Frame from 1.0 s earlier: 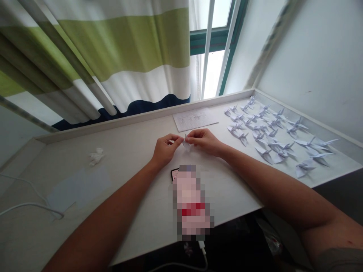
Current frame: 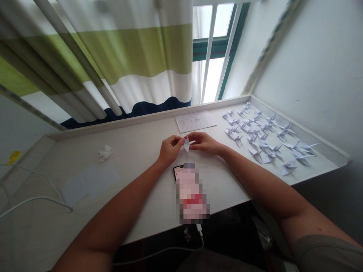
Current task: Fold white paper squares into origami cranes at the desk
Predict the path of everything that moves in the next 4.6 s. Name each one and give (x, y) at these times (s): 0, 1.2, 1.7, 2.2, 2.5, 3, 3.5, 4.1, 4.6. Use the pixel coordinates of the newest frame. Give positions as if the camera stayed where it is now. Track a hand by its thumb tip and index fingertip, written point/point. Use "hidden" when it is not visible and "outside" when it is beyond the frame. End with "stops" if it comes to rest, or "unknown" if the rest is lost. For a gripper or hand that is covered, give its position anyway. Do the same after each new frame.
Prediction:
white origami crane: (187, 144) (221, 136) (227, 118) (222, 123) stops
white paper square: (101, 178) (101, 178) (101, 178) (101, 178) (101, 178) (101, 185) (118, 170) (183, 135) (182, 136)
left hand: (186, 140)/(185, 142) (226, 133)/(222, 137) (227, 118)/(226, 119) (217, 122)/(219, 118) (166, 133)/(167, 130) (93, 202)/(94, 190) (95, 182)/(103, 176) (180, 135)/(173, 135) (177, 135)/(174, 138)
right hand: (188, 149)/(185, 141) (228, 140)/(221, 142) (234, 122)/(231, 124) (226, 121)/(224, 124) (187, 135)/(184, 136) (104, 194)/(99, 189) (113, 175)/(109, 172) (188, 133)/(190, 134) (186, 134)/(187, 134)

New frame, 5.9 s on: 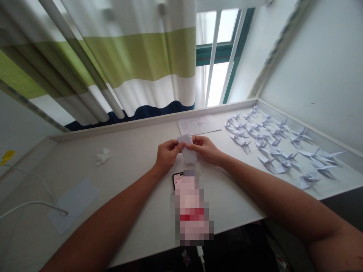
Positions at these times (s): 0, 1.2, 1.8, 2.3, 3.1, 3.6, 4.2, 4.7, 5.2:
white paper square: (188, 149) (187, 149) (187, 146) (187, 144) (185, 140) (184, 140) (185, 138) (183, 143) (181, 146)
left hand: (187, 143)/(183, 147) (187, 143)/(185, 147) (186, 143)/(185, 153) (187, 143)/(184, 153) (187, 142)/(185, 150) (183, 139)/(185, 150) (188, 142)/(186, 152) (185, 141)/(181, 147) (177, 137)/(177, 148)
right hand: (185, 144)/(187, 146) (189, 137)/(190, 144) (188, 137)/(192, 147) (188, 138)/(193, 147) (186, 142)/(193, 154) (184, 145)/(193, 157) (186, 143)/(190, 152) (183, 147)/(194, 158) (184, 154)/(195, 160)

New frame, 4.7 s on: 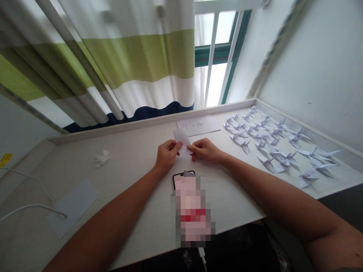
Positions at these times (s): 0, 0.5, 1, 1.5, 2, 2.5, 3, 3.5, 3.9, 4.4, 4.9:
left hand: (185, 142)/(181, 148) (177, 138)/(177, 148) (178, 138)/(178, 151) (184, 141)/(182, 152) (183, 140)/(183, 149) (187, 143)/(182, 147) (184, 141)/(179, 143) (174, 139)/(173, 143) (178, 137)/(175, 140) (180, 141)/(180, 143) (177, 140)/(177, 139)
right hand: (184, 148)/(194, 158) (184, 155)/(195, 161) (182, 141)/(190, 149) (185, 137)/(192, 147) (190, 130)/(191, 141) (177, 155)/(181, 153) (179, 151)/(179, 148) (189, 141)/(190, 145) (187, 140)/(191, 141) (188, 139)/(191, 141) (183, 141)/(187, 143)

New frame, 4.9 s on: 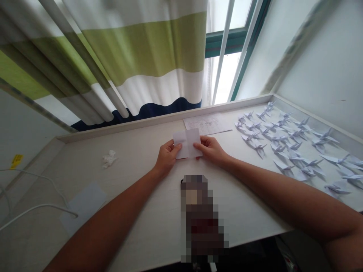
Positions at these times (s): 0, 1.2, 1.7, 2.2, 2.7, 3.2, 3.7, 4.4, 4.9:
white paper square: (187, 144) (195, 156) (190, 147) (187, 148) (192, 152) (194, 154) (194, 153) (194, 156) (190, 152)
left hand: (185, 143)/(184, 140) (192, 150)/(187, 143) (190, 148)/(187, 153) (186, 147)/(183, 153) (191, 149)/(188, 156) (192, 152)/(188, 159) (191, 152)/(188, 160) (195, 153)/(188, 161) (191, 149)/(186, 157)
right hand: (192, 144)/(195, 146) (191, 152)/(191, 150) (191, 151)/(192, 146) (191, 158)/(184, 147) (192, 144)/(195, 152) (195, 139)/(197, 149) (195, 139)/(197, 149) (195, 139)/(199, 151) (192, 143)/(198, 155)

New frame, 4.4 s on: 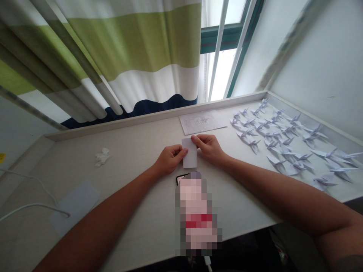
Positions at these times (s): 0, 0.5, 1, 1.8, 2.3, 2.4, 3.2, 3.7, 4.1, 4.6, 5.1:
white paper square: (189, 153) (186, 149) (182, 146) (181, 143) (183, 145) (181, 143) (184, 142) (184, 143) (185, 147) (182, 150) (186, 153)
left hand: (191, 150)/(184, 158) (186, 145)/(182, 154) (182, 143)/(177, 154) (181, 139)/(175, 151) (187, 146)/(177, 154) (185, 145)/(175, 154) (182, 141)/(175, 140) (179, 142)/(172, 141) (170, 143)/(173, 142) (181, 145)/(169, 136) (187, 148)/(185, 153)
right hand: (191, 136)/(195, 148) (187, 139)/(193, 151) (183, 147)/(193, 156) (184, 147)/(198, 157) (176, 158)/(182, 153) (179, 155)/(184, 156) (191, 139)/(190, 140) (189, 144)/(187, 143) (195, 139)/(192, 138) (189, 153)/(186, 148) (189, 144)/(186, 148)

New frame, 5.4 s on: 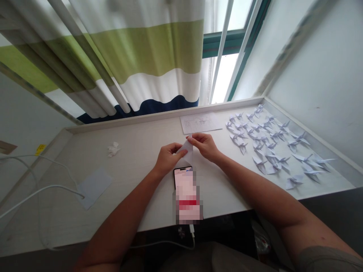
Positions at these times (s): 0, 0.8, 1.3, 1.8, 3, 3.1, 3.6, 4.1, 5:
white paper square: (185, 150) (185, 146) (184, 147) (184, 147) (182, 143) (183, 141) stops
left hand: (188, 151)/(187, 149) (184, 145)/(179, 144) (184, 145)/(179, 144) (184, 144)/(180, 144) (179, 140)/(176, 142) (181, 141)/(179, 142) (188, 147)/(186, 148) (187, 146)/(183, 151) (189, 148)/(186, 155)
right hand: (187, 139)/(187, 142) (191, 135)/(190, 139) (191, 136)/(190, 139) (191, 135)/(191, 140) (185, 143)/(183, 151) (186, 142)/(184, 149) (186, 140)/(185, 149) (183, 144)/(186, 151) (188, 135)/(191, 146)

